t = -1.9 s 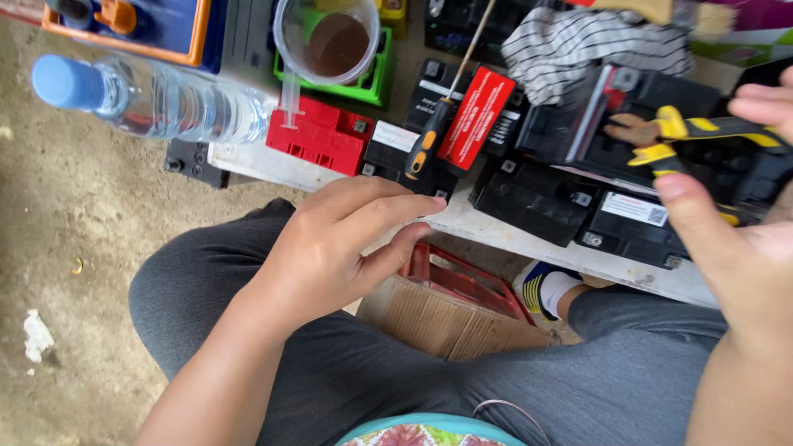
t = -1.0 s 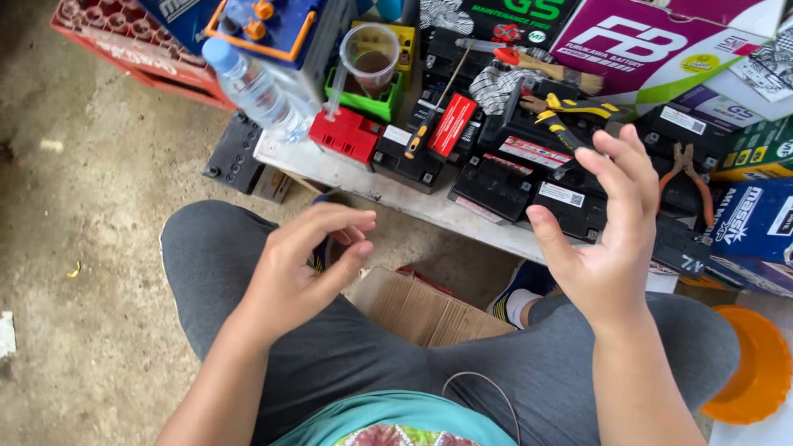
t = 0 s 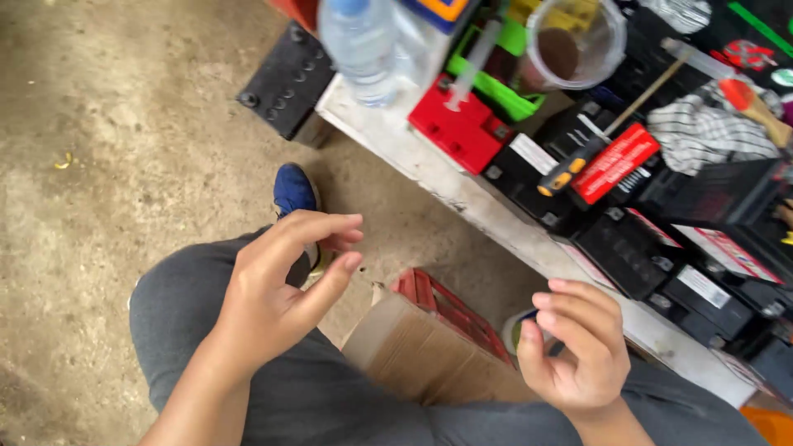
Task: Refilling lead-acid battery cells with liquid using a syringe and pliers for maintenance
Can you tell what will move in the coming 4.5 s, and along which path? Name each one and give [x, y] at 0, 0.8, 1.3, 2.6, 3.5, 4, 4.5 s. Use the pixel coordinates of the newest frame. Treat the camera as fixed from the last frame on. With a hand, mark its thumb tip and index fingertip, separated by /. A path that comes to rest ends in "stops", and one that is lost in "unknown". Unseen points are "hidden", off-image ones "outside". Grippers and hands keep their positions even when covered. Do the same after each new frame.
small black rubber cell cap: [367, 270] [367, 270] [367, 270] hidden [392, 253] [665, 263] [637, 241]
left hand: [354, 253]/[359, 220] [256, 265]/[254, 212] [243, 258]/[240, 209] [235, 252]/[237, 221] [347, 261]/[354, 225] [510, 327]/[524, 296] [569, 305]/[576, 280]
right hand: [528, 319]/[544, 315] [357, 227]/[351, 214] [344, 225]/[336, 213] [374, 280]/[367, 283] [390, 259]/[383, 249] [657, 266]/[669, 258] [633, 241]/[639, 241]

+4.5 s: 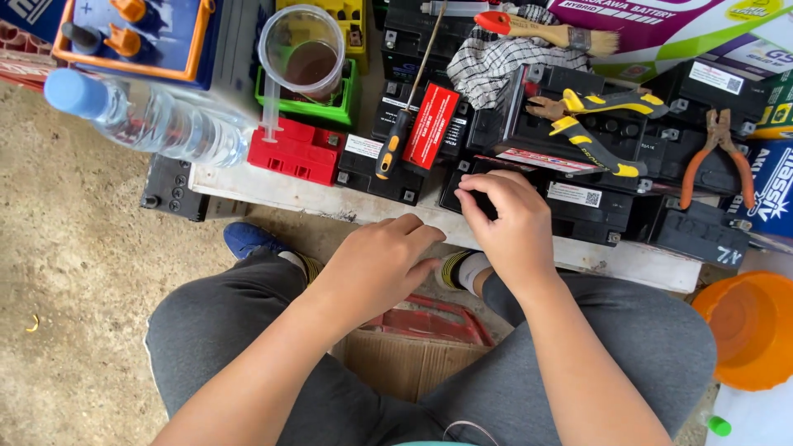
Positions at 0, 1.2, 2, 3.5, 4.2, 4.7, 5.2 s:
red crate stool with cardboard top: [411, 347] [411, 347] [411, 347] [422, 342] [426, 326] [441, 308] [478, 261]
small black rubber cell cap: [460, 186] [470, 186] [475, 192] hidden hidden hidden hidden
left hand: [434, 266]/[434, 242] [454, 205]/[459, 188] [456, 204]/[460, 187] [434, 304]/[413, 311] [429, 276]/[419, 294] [413, 296]/[438, 268] [541, 283]/[553, 258]
right hand: [464, 186]/[463, 184] [476, 195]/[471, 185] [482, 200]/[483, 180] [637, 117]/[716, 48] [665, 144]/[712, 106] [616, 195]/[713, 85] [565, 162]/[597, 65]

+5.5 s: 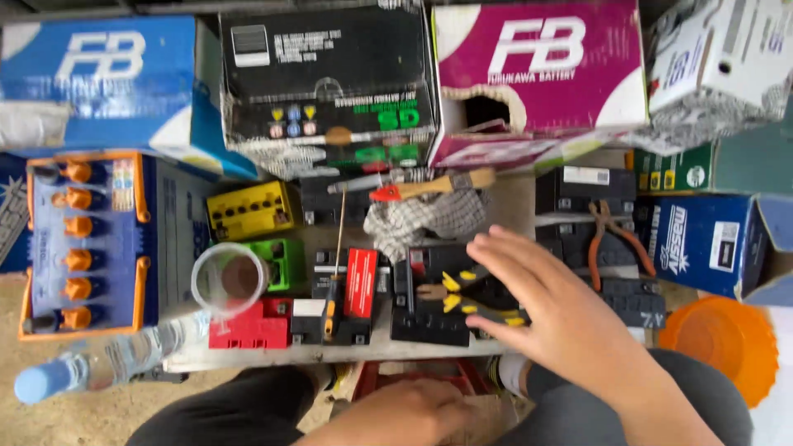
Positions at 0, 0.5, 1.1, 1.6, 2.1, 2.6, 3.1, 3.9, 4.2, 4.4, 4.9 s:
yellow and grey cutting pliers: [466, 295] [466, 295] [515, 289] [499, 282] [495, 279] [502, 288] [500, 289] [503, 293] stops
left hand: outside/[481, 424] [433, 377]/[440, 356] [398, 303]/[402, 269] [418, 284]/[440, 252] [430, 249]/[448, 222] [430, 242]/[444, 223] [445, 269]/[457, 240] [450, 283]/[465, 243] stops
right hand: [473, 335]/[468, 247] [489, 334]/[485, 242] [521, 331]/[555, 220] [498, 318]/[526, 226] [480, 306]/[500, 221] [500, 300]/[502, 246] [500, 299]/[518, 270] [496, 320]/[545, 281] [501, 316]/[562, 284] [502, 305]/[565, 285] [508, 301]/[566, 281]

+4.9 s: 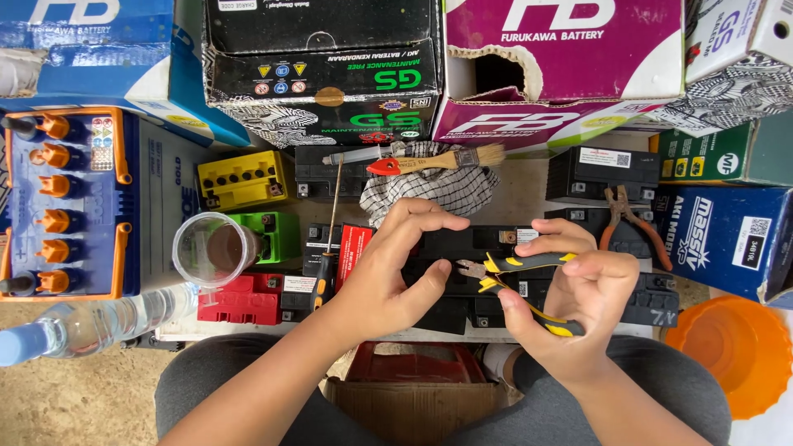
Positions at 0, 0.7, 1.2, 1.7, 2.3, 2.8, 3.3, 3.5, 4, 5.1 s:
small black rubber cell cap: hidden hidden hidden hidden hidden [447, 266] [447, 265] [449, 265] [444, 267] [401, 304]
left hand: [441, 262]/[462, 225] [432, 260]/[460, 228] [428, 254]/[448, 237] [429, 267]/[431, 263] [430, 270]/[432, 259] [428, 276]/[433, 273] [435, 274]/[438, 269] [443, 276]/[441, 269] [444, 271]/[434, 267] [395, 311]/[398, 299]
right hand: [507, 287]/[573, 270] [503, 281]/[560, 265] [509, 281]/[563, 265] [508, 282]/[561, 267] [511, 278]/[558, 261] [509, 283]/[557, 261] [510, 281]/[555, 259] [511, 290]/[557, 260] [499, 306]/[556, 268] [511, 319]/[568, 278]

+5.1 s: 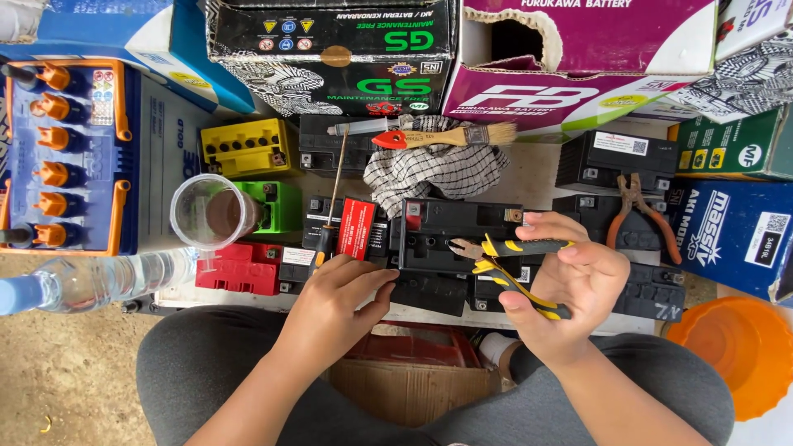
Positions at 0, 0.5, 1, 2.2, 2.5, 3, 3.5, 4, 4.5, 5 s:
yellow and grey cutting pliers: [504, 261] [504, 258] [503, 257] [531, 244] [516, 248] [528, 248] [531, 245] [522, 243] [516, 246] [507, 248]
small black rubber cell cap: hidden hidden hidden hidden hidden [475, 242] [475, 242] [468, 238] [462, 239] [455, 244]
left hand: [390, 285]/[395, 273] [388, 286]/[394, 274] [376, 288]/[392, 273] [482, 288]/[475, 199] [474, 283]/[451, 233] [474, 283]/[460, 242] [475, 285]/[460, 237] [467, 290]/[456, 236] [447, 253]/[448, 238] [449, 252]/[445, 242]
right hand: [507, 296]/[570, 256] [511, 297]/[572, 253] [513, 296]/[573, 252] [566, 244]/[584, 188] [529, 266]/[560, 231] [545, 254]/[592, 214] [563, 241]/[600, 209] [551, 245]/[592, 213] [538, 254]/[588, 217] [528, 260]/[583, 223]

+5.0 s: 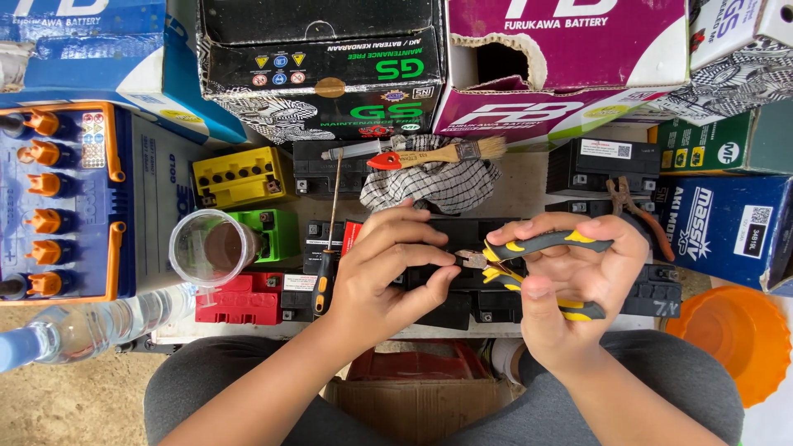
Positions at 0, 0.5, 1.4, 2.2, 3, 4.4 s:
yellow and grey cutting pliers: [512, 264] [509, 262] [517, 264] [520, 263] [558, 254] [554, 262]
left hand: [454, 271]/[450, 262] [444, 267]/[440, 258] [402, 324]/[407, 312] [396, 317]/[409, 305] [426, 339]/[426, 313] [486, 302]/[489, 255]
right hand: [534, 274]/[584, 235] [531, 282]/[587, 235] [547, 274]/[597, 230] [548, 272]/[598, 230] [626, 266]/[639, 203] [592, 267]/[624, 232]

